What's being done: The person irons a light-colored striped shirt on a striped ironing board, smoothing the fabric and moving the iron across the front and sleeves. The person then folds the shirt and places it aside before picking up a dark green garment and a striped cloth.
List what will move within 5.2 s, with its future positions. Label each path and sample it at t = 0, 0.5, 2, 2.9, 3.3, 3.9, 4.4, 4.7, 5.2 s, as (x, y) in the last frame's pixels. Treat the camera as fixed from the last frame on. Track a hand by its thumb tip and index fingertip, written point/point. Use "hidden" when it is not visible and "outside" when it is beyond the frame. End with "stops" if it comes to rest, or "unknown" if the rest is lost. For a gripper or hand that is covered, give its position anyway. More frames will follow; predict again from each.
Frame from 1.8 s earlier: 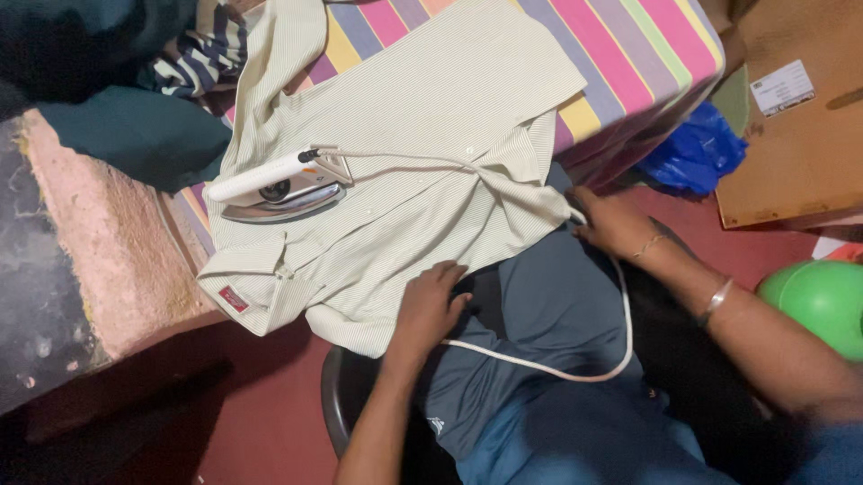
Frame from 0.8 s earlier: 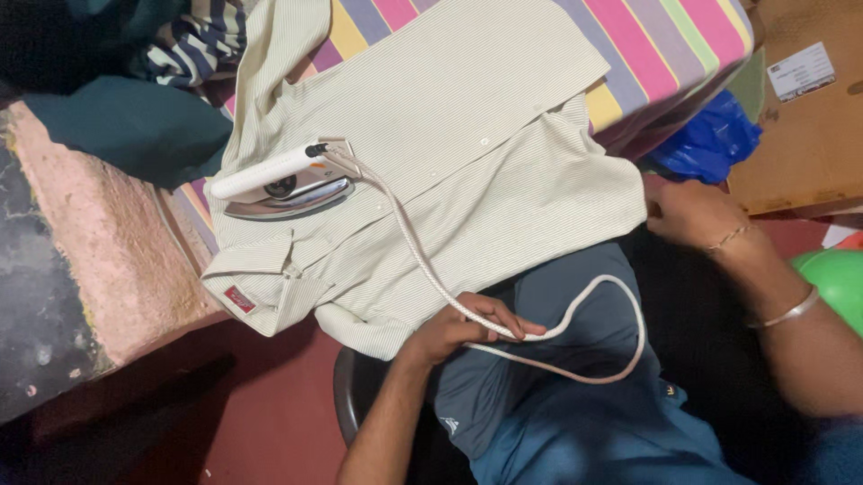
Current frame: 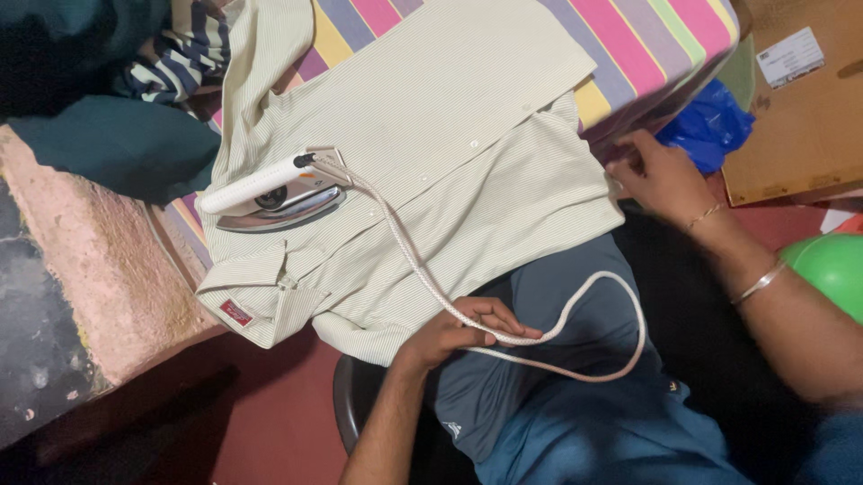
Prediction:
white and chrome corded iron: (274, 194) (274, 194) (262, 192) (402, 86) (338, 181) (422, 90) (381, 97) (490, 45) (459, 69)
cream pinstriped shirt: (407, 175) (425, 172) (399, 179) stops
left hand: (489, 344)/(515, 330) (487, 351)/(518, 332) (289, 251)/(268, 244) (289, 258)/(270, 245) (286, 258)/(268, 243) (284, 268)/(269, 246) (301, 249)/(284, 236) (307, 251)/(286, 237) (295, 231)/(281, 221)
right hand: (615, 169)/(622, 148) (621, 99)/(624, 86) (279, 184)/(242, 159) (432, 68)/(397, 46) (362, 159)/(320, 149) (451, 81)/(425, 56) (394, 89)/(376, 53) (496, 23)/outside (551, 69)/(566, 32)

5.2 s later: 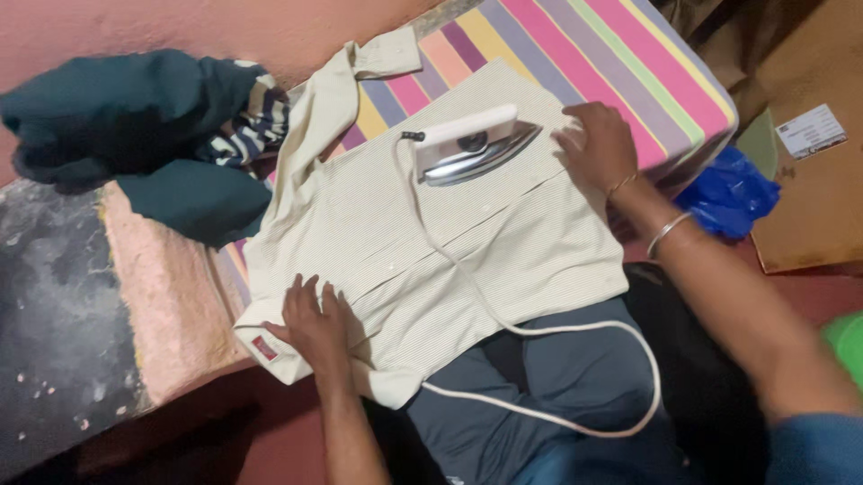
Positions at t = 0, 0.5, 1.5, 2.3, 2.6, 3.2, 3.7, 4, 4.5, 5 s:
white and chrome corded iron: (472, 145) (472, 152) (506, 155) (509, 156) (454, 135) (464, 144) (467, 146) (473, 162) (461, 137) (468, 147)
left hand: (329, 287)/(318, 278) (466, 149)/(473, 106) (514, 149)/(520, 112) (512, 155)/(527, 115) (462, 114)/(432, 83) (468, 109)/(447, 105) (481, 103)/(467, 110) (483, 121)/(470, 130) (467, 92)/(457, 114) (471, 102)/(467, 126)
right hand: (553, 143)/(564, 111) (542, 164)/(552, 128) (576, 153)/(563, 121) (579, 153)/(570, 119) (578, 150)/(569, 121) (567, 147)/(561, 133) (563, 145)/(560, 133) (560, 146)/(560, 137) stops

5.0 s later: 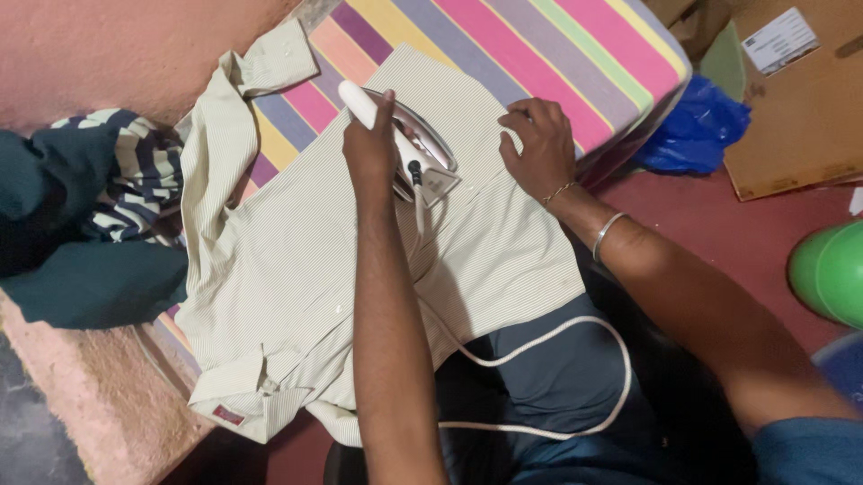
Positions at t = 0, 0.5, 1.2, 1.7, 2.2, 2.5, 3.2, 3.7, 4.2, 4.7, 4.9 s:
white and chrome corded iron: (402, 143) (400, 134) (395, 108) (367, 146) (268, 287) (259, 284) (278, 258) (394, 172) (421, 122) (317, 238) (330, 202)
left hand: (390, 94)/(395, 119) (379, 88)/(376, 107) (370, 54)/(373, 80) (365, 121)/(358, 130) (245, 295)/(216, 281) (262, 344)/(233, 328) (295, 329)/(252, 318) (302, 321)/(259, 316) stops
right hand: (505, 137)/(504, 123) (504, 134)/(503, 122) (497, 135)/(503, 124) (503, 131)/(506, 122) (499, 130)/(501, 121) (508, 125)/(507, 119) (307, 239)/(288, 204) (400, 122)/(399, 123) (437, 73)/(430, 70) (326, 208)/(292, 213) (343, 169)/(316, 167)

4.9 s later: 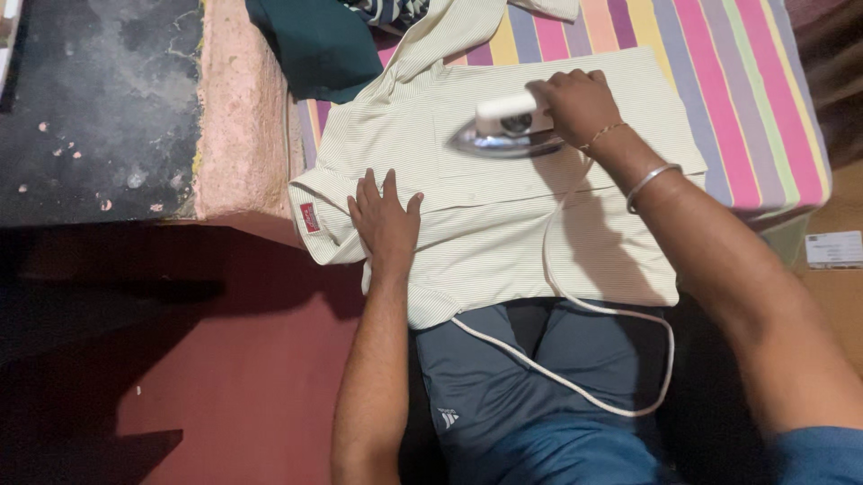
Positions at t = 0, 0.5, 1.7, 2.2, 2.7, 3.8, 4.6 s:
white and chrome corded iron: (512, 128) (500, 120) (520, 103) (561, 125) (583, 116) (541, 117) (511, 120)
left hand: (422, 198)/(390, 172) (420, 197)/(389, 171) (416, 199)/(388, 172) (417, 201)/(390, 175) (416, 197)/(389, 172) (407, 190)/(381, 164) (556, 127)/(534, 97)
right hand: (553, 109)/(532, 93) (538, 108)/(518, 90) (559, 92)/(550, 78) (600, 102)/(578, 86) (618, 106)/(610, 86) (552, 120)/(574, 43) (590, 242)/(614, 199)

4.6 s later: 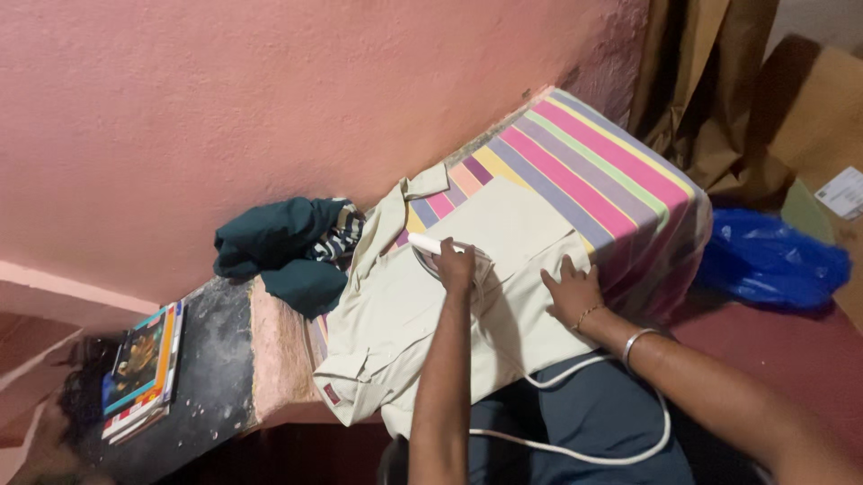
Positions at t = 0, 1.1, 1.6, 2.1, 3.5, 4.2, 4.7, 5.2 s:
white and chrome corded iron: (448, 260) (434, 281) (435, 276) (423, 270) (420, 279) (416, 265) (426, 269) (430, 276)
left hand: (470, 249)/(447, 239) (428, 282)/(419, 267) (430, 274)/(420, 263) (423, 269)/(409, 262) (417, 279)/(408, 272) (414, 258)/(411, 257) (423, 268)/(419, 262) (430, 282)/(423, 270)
right hand: (550, 312)/(544, 270) (550, 317)/(545, 270) (552, 319)/(544, 272) (543, 320)/(532, 274) (540, 320)/(530, 273) (545, 322)/(540, 280) (540, 329)/(535, 284) (536, 328)/(532, 286)

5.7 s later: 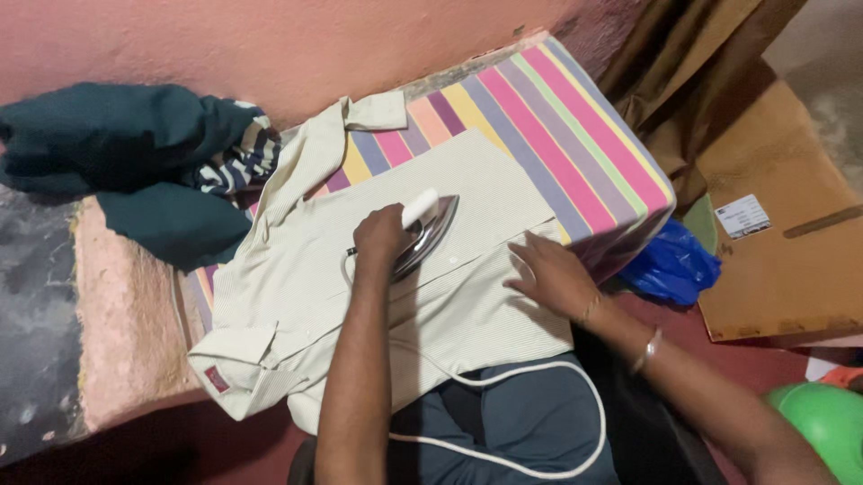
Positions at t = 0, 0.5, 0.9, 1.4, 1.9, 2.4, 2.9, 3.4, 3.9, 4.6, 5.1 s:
white and chrome corded iron: (418, 232) (415, 225) (412, 220) (403, 214) (409, 213) (457, 195) (460, 182) (457, 181) (445, 181) (481, 171) (478, 174)
left hand: (411, 237)/(403, 216) (406, 227)/(399, 214) (406, 214)/(395, 211) (401, 201)/(375, 199) (414, 179)/(376, 198) (458, 161)/(433, 155) (460, 148)/(439, 161) (390, 228)/(359, 202) stops
right hand: (508, 285)/(511, 242) (486, 226)/(494, 195) (488, 222)/(496, 192) (488, 224)/(496, 194) (486, 223)/(495, 193) (507, 215)/(505, 186) (512, 212)/(509, 192) (504, 211)/(505, 193) (435, 166)/(456, 116) (478, 168)/(478, 120) (473, 167)/(471, 126)

